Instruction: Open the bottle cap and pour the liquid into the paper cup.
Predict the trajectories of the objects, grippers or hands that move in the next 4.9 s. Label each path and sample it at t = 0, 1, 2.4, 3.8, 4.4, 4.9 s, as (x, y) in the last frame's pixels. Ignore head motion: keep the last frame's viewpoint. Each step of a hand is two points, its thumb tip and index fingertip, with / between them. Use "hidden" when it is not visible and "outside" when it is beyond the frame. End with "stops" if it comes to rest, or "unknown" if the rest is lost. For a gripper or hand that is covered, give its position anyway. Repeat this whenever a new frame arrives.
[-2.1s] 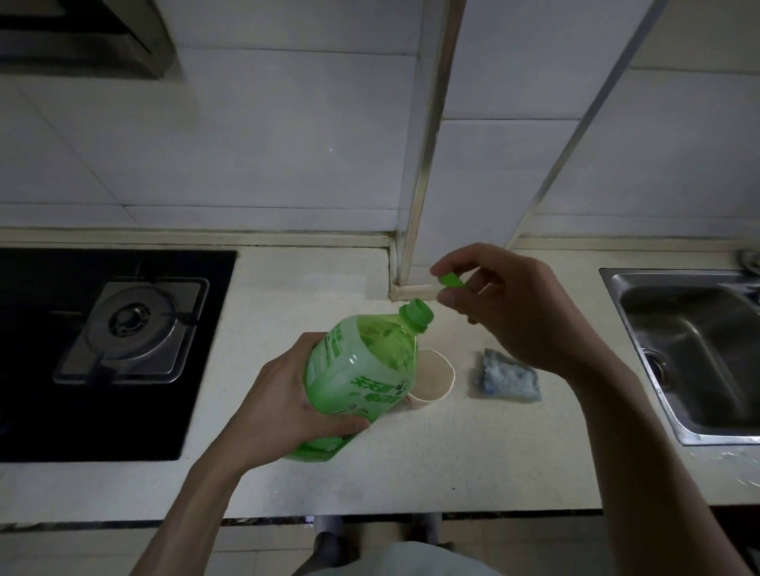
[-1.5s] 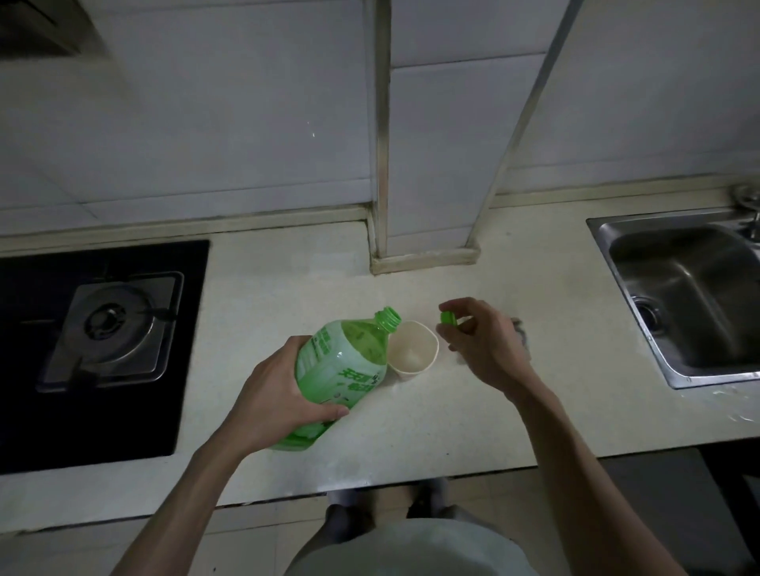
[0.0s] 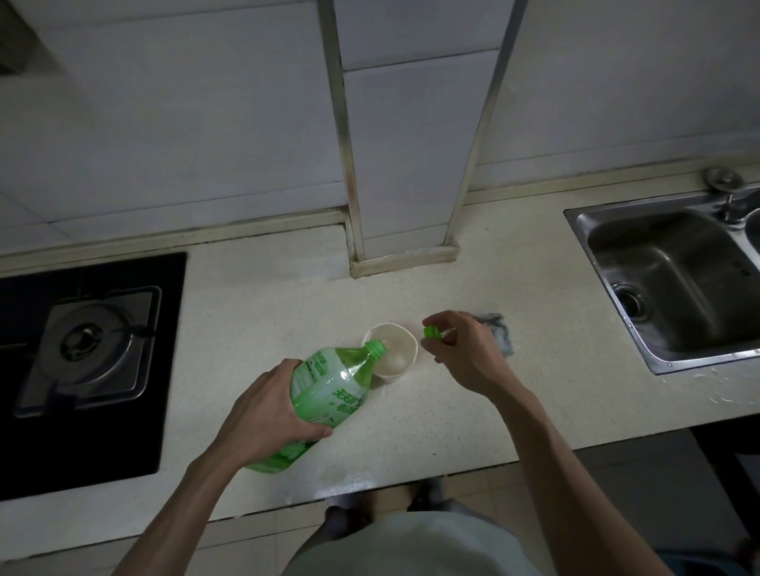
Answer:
large green drink bottle: (321, 398) (318, 403) (308, 406) (308, 407) (307, 409) (315, 395)
green bottle cap: (431, 333) (428, 336) (423, 333) (423, 338) (422, 340) (393, 330)
left hand: (336, 433)/(311, 373) (333, 437)/(307, 378) (324, 438)/(299, 380) (323, 439)/(300, 380) (322, 441)/(298, 382) (333, 431)/(302, 369)
right hand: (423, 339)/(426, 323) (421, 341)/(422, 324) (415, 339)/(416, 323) (416, 343)/(417, 329) (414, 344)/(415, 329) (394, 340)/(389, 315)

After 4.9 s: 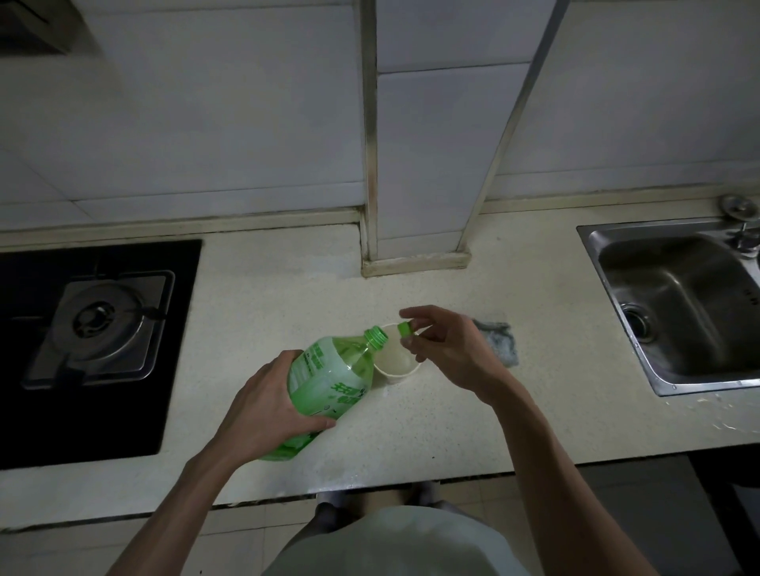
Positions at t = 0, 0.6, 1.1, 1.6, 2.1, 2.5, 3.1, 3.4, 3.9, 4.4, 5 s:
large green drink bottle: (323, 387) (313, 391) (292, 398) (251, 405) (213, 424) (187, 431) (210, 429) (267, 393) (347, 373) (399, 371) (349, 389)
green bottle cap: (405, 329) (370, 332) (345, 348) (300, 345) (251, 365) (222, 384) (244, 362) (295, 346) (374, 323) (446, 301) (349, 306)
left hand: (339, 424)/(312, 361) (328, 433)/(300, 363) (305, 443)/(277, 370) (264, 450)/(236, 375) (221, 473)/(197, 394) (197, 481)/(166, 401) (216, 480)/(197, 397) (278, 442)/(244, 367) (364, 412)/(325, 351) (426, 407)/(374, 343) (387, 411)/(316, 379)
right hand: (405, 339)/(402, 315) (376, 346)/(359, 323) (318, 314)/(364, 358) (305, 349)/(297, 330) (234, 371)/(253, 363) (187, 353)/(248, 395) (203, 353)/(267, 376) (299, 313)/(333, 348) (390, 292)/(419, 323) (430, 285)/(467, 318) (386, 287)/(386, 327)

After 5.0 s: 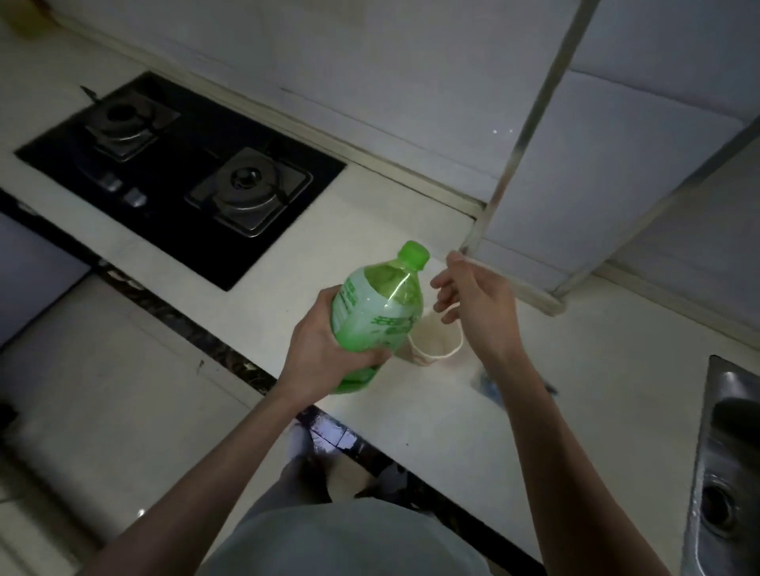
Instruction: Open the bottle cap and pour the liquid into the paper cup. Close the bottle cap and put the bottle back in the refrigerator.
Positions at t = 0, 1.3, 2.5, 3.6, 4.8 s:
large green drink bottle: (373, 318) outside outside outside outside
green bottle cap: (414, 254) outside outside outside outside
left hand: (390, 355)/(354, 293) outside outside outside outside
right hand: (453, 256)/(433, 289) outside outside outside outside

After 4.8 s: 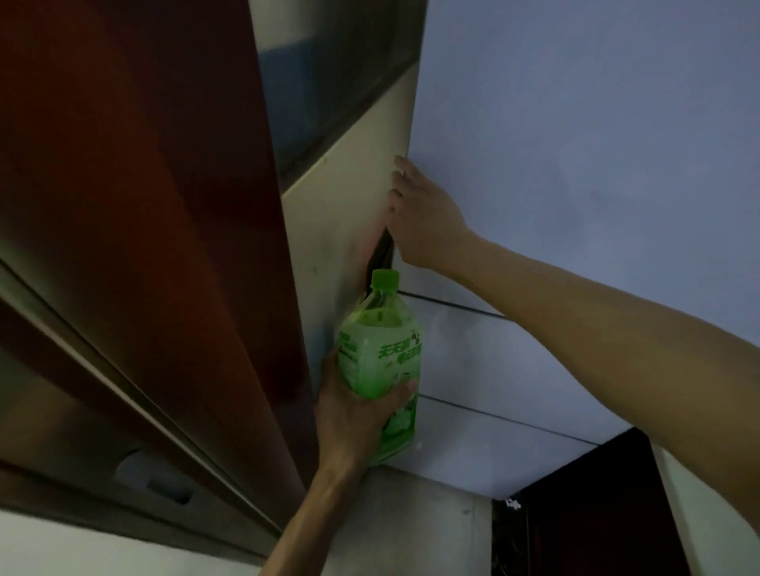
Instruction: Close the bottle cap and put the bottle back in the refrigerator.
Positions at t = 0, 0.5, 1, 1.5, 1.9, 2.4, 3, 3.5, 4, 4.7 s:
large green drink bottle: (380, 366) (373, 391) outside outside outside outside outside outside outside (625, 323)
green bottle cap: (385, 279) (369, 293) (337, 438) (464, 550) outside outside outside outside outside (702, 215)
refrigerator door: (582, 178) (565, 172) (591, 205) (729, 288) outside outside outside outside outside outside
left hand: (417, 385)/(357, 352) (413, 409)/(352, 375) outside/(321, 543) outside outside outside outside outside outside (664, 367)/(595, 293)
right hand: (400, 230)/(411, 220) (389, 248)/(394, 218) (410, 421)/(410, 396) outside outside outside outside outside outside (720, 318)/(699, 266)

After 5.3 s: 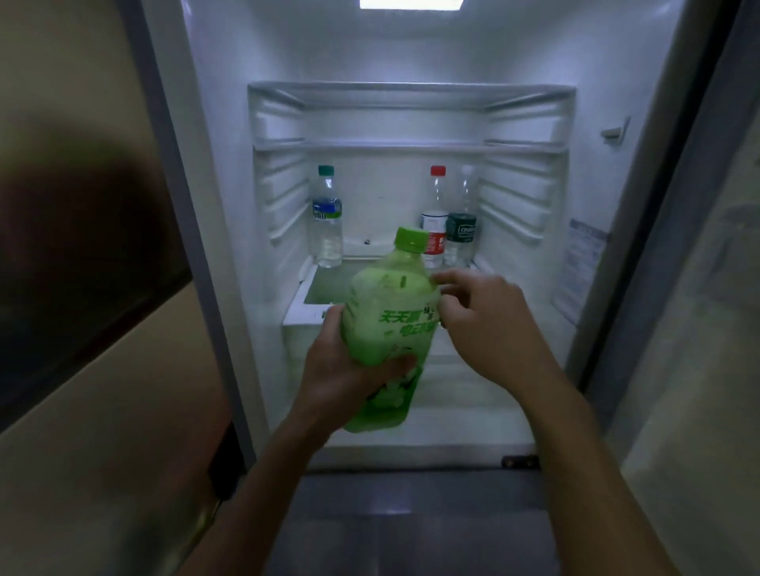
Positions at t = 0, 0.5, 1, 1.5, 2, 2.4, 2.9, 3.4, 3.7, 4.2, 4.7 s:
large green drink bottle: (389, 333) (428, 208) (471, 65) (504, 2) (520, 14) (516, 39) (520, 48) (516, 66) stops
green bottle cap: (411, 240) (454, 136) outside outside outside (547, 32) (534, 42) (528, 51) (525, 55) (520, 63) (520, 63)
left hand: (412, 364)/(374, 313) (451, 244)/(403, 187) (482, 130)/(434, 18) (504, 71)/outside (523, 64)/outside (519, 87)/outside (516, 71)/(526, 0) (499, 68)/(509, 46) (480, 74)/(508, 42) (493, 75)/(502, 75) (418, 274)/(417, 278)
right hand: (444, 298)/(422, 277) (491, 194)/(472, 165) (543, 80)/(541, 16) (558, 48)/outside (543, 80)/outside (522, 99)/(570, 30) (531, 124)/(525, 101) (515, 157)/(503, 163) (505, 170)/(494, 180) (479, 228)/(481, 244) (454, 316)/(467, 328)

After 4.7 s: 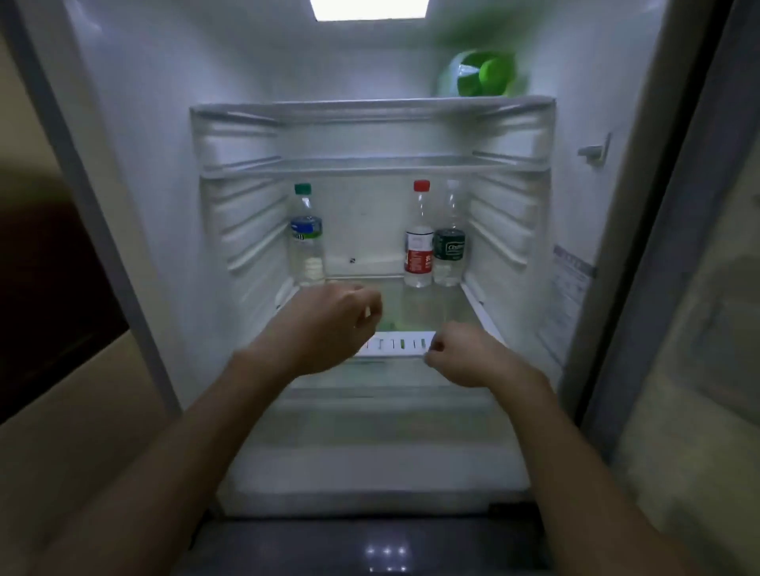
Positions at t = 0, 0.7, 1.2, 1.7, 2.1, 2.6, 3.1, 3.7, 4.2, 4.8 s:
refrigerator door: (701, 321) (701, 321) (701, 321) (701, 321) (701, 321) outside outside (518, 491) (451, 395) (403, 345)
left hand: (378, 312)/(379, 315) outside outside unknown
right hand: (428, 352)/(442, 366) outside outside unknown

